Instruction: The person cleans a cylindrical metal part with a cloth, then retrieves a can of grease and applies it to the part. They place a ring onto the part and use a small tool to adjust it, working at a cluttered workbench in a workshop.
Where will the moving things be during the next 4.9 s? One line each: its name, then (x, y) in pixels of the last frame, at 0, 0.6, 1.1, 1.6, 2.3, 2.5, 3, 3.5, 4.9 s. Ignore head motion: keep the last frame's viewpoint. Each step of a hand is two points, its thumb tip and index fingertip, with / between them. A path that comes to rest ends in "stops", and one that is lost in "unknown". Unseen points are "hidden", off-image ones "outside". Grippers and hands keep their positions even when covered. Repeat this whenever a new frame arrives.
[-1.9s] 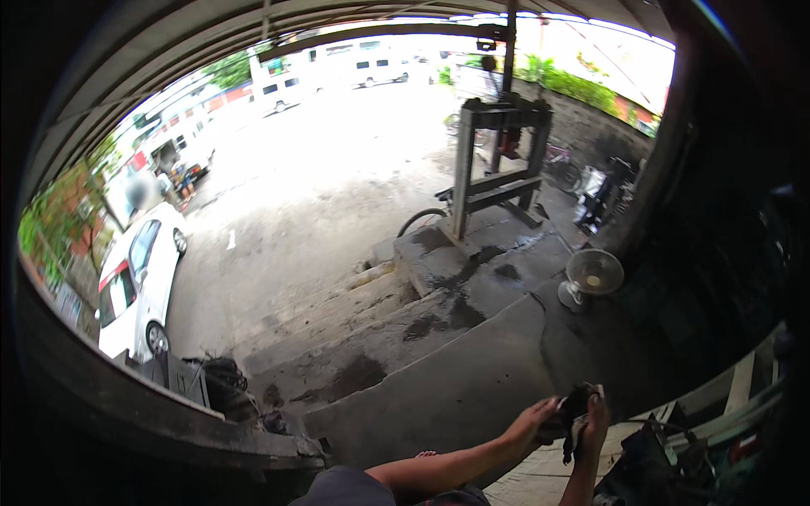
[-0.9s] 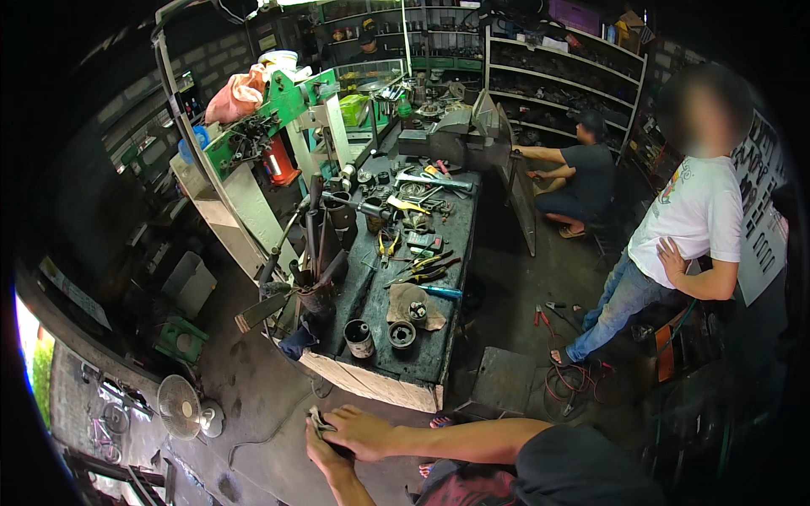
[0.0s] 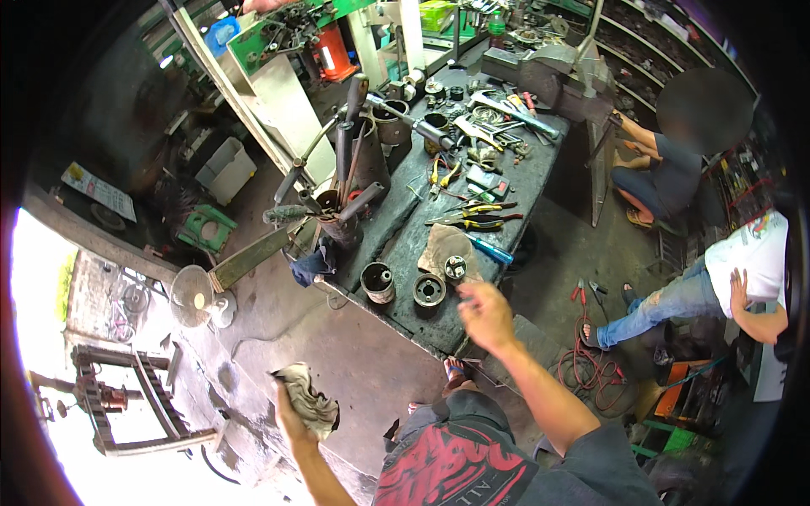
dirty beige and black cloth: (310, 398) (374, 329) (361, 346) (347, 374) (347, 397) (366, 412) (384, 413) (409, 370) (432, 247)
silver cylindrical metal part: (456, 268) (442, 278) (379, 332) (339, 365) (336, 385) (354, 399) (393, 382) (422, 374) hidden
left hand: (276, 381)/(293, 376) (355, 336)/(350, 311) (323, 329)/(339, 321) (323, 369)/(319, 350) (320, 394)/(323, 374) (339, 402)/(345, 390) (363, 396)/(394, 375) (408, 362)/(422, 353) (412, 264)/(427, 268)
right hand: (459, 308)/(461, 289) (436, 298)/(442, 262) (371, 358)/(380, 316) (338, 404)/(331, 362) (350, 421)/(332, 390) (365, 439)/(353, 411) (379, 394)/(396, 377) (414, 397)/(425, 362) (431, 262)/(427, 243)

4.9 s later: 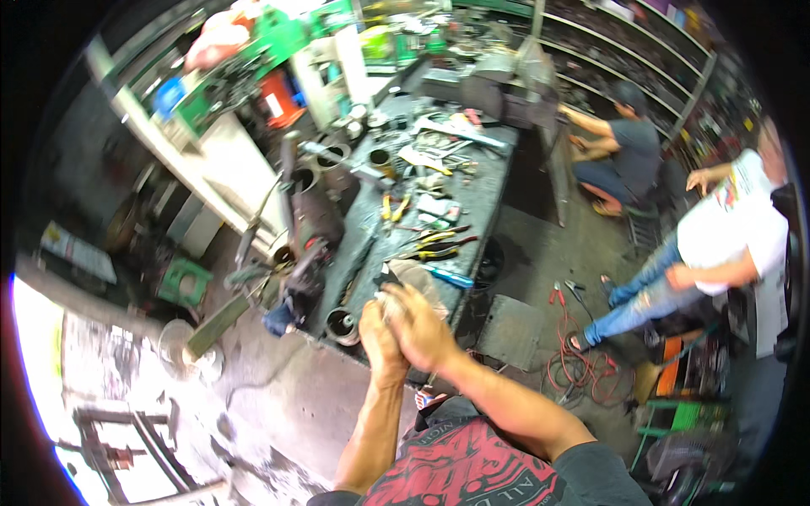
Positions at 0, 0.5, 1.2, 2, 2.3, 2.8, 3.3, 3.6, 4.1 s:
dirty beige and black cloth: (386, 285) (375, 304) (403, 293) (394, 286) (382, 282) (414, 281) (432, 269) (441, 257) (461, 268)
silver cylindrical metal part: hidden (363, 301) (380, 297) (380, 291) (367, 270) (392, 272) (400, 254) (409, 254) (428, 251)
left hand: (371, 303)/(386, 304) (348, 292)/(361, 290) (349, 287)/(360, 281) (340, 265)/(356, 277) (335, 260)/(364, 263) (351, 252)/(375, 247) (425, 242)/(394, 239) (426, 235)/(407, 233) (457, 242)/(424, 236)
right hand: (383, 301)/(379, 282) (371, 289)/(364, 281) (374, 273)/(371, 288) (376, 265)/(362, 278) (381, 277)/(377, 263) (394, 252)/(376, 260) (411, 245)/(396, 249) (419, 246)/(402, 245) (444, 267)/(427, 251)

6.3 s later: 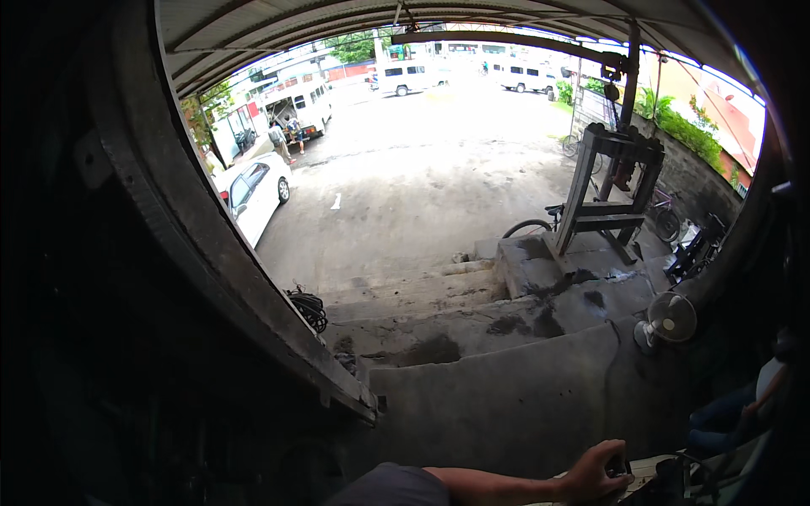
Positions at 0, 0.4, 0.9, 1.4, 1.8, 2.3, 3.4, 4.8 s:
dirty beige and black cloth: hidden hidden (610, 499) outside outside outside outside hidden
silver cylindrical metal part: hidden hidden hidden (653, 488) outside outside outside hidden
left hand: (627, 478)/(612, 468) (650, 490)/(647, 478) (637, 470)/(633, 467) (641, 460)/(634, 459) (637, 490)/(629, 489) outside outside unknown
right hand: (616, 472)/(621, 460) (624, 488)/(637, 483) (610, 492)/(619, 486) outside/(626, 496) outside outside outside unknown

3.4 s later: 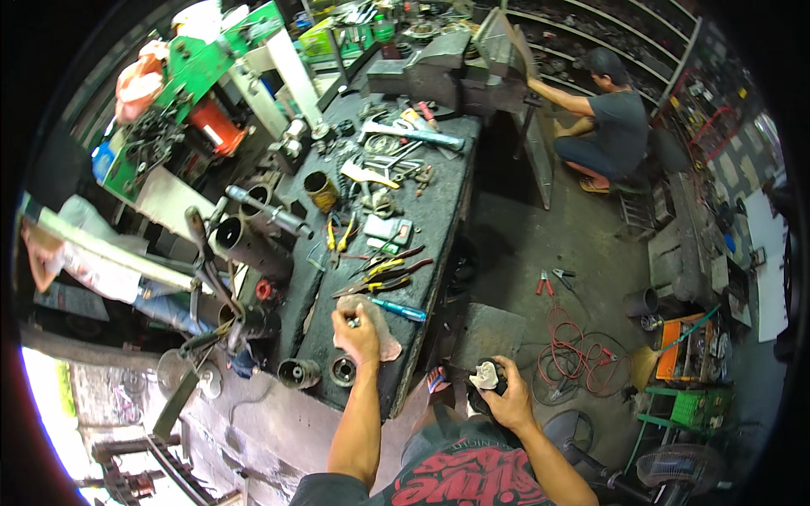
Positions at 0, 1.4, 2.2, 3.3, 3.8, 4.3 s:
dirty beige and black cloth: (485, 379) (725, 344) (740, 279) hidden (672, 306) (675, 312)
left hand: (362, 305)/(354, 312) (726, 353)/(737, 328) (737, 294)/(736, 296) (689, 295)/(680, 294) (677, 310)/(666, 310) (682, 315)/(669, 313)
right hand: (485, 383)/(494, 357) (729, 332)/(740, 334) (740, 278)/(744, 277) unknown

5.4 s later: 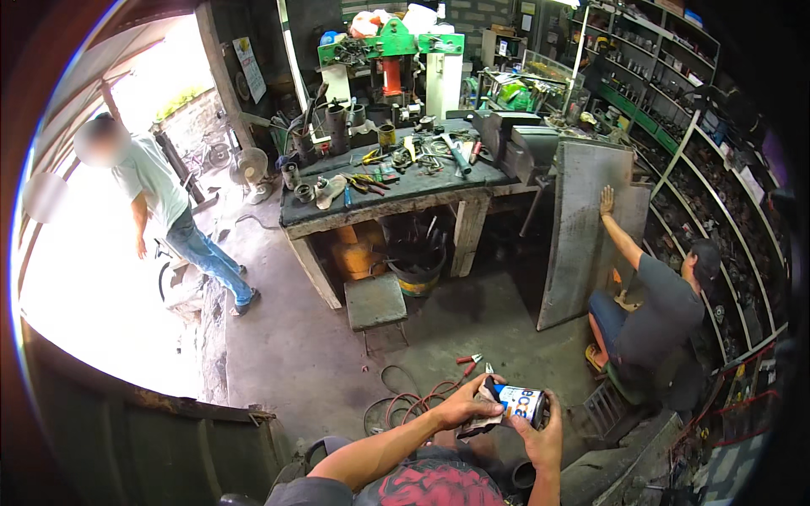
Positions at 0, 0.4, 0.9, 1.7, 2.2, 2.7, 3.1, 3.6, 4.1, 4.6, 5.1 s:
dirty beige and black cloth: (482, 411) (426, 363) hidden hidden hidden (392, 273) (399, 246) (394, 218) (389, 237) (318, 278) (334, 312)
blue and white grease can: (520, 404) (450, 279) (408, 172) (358, 182) (360, 191) (370, 196) (369, 185) (358, 171) stops
round metal can lid: (543, 410) (473, 274) (414, 156) (419, 160) (411, 162) (414, 172) stops
left hand: (501, 408)/(503, 386) (447, 333)/(442, 306) (418, 235)/(401, 211) (374, 203)/(344, 197) (375, 208)/(345, 197) (376, 219)/(359, 214) (375, 199)/(352, 194) (358, 158)/(358, 158) (389, 176)/(380, 175) (306, 221)/(306, 223) (329, 268)/(326, 276)
right hand: (514, 418)/(542, 393) (455, 326)/(473, 303) (416, 217)/(414, 191) (420, 182)/(426, 175) (418, 184)/(419, 166) (378, 201)/(379, 185) (386, 190)/(385, 179) (355, 160)/(353, 148) (354, 173)/(358, 159) (395, 94)/(395, 91) (382, 162)/(379, 165)

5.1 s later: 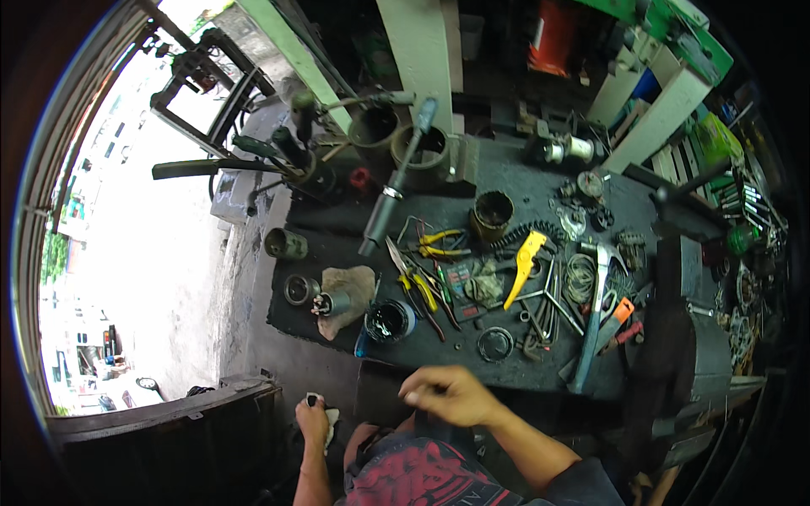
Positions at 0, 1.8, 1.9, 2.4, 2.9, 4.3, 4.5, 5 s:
dirty beige and black cloth: (327, 424) (350, 290) (350, 290) (359, 285) (319, 303) (287, 311) stops
square metal stool: hidden (408, 405) (386, 397) (373, 379) hidden hidden hidden hidden
left hand: (325, 401)/(322, 403) (330, 365)/(318, 360) (335, 340)/(330, 336) (364, 299)/(363, 291) (328, 313)/(327, 313) (287, 294)/(272, 276) (289, 295)/(263, 273) (319, 346)/(301, 330)
right hand: (409, 398)/(405, 392) (427, 399)/(438, 385) (395, 396)/(410, 378) (377, 402)/(392, 383) (368, 405)/(386, 384) (420, 384)/(429, 378) (399, 394)/(411, 387) (479, 379)/(483, 370)

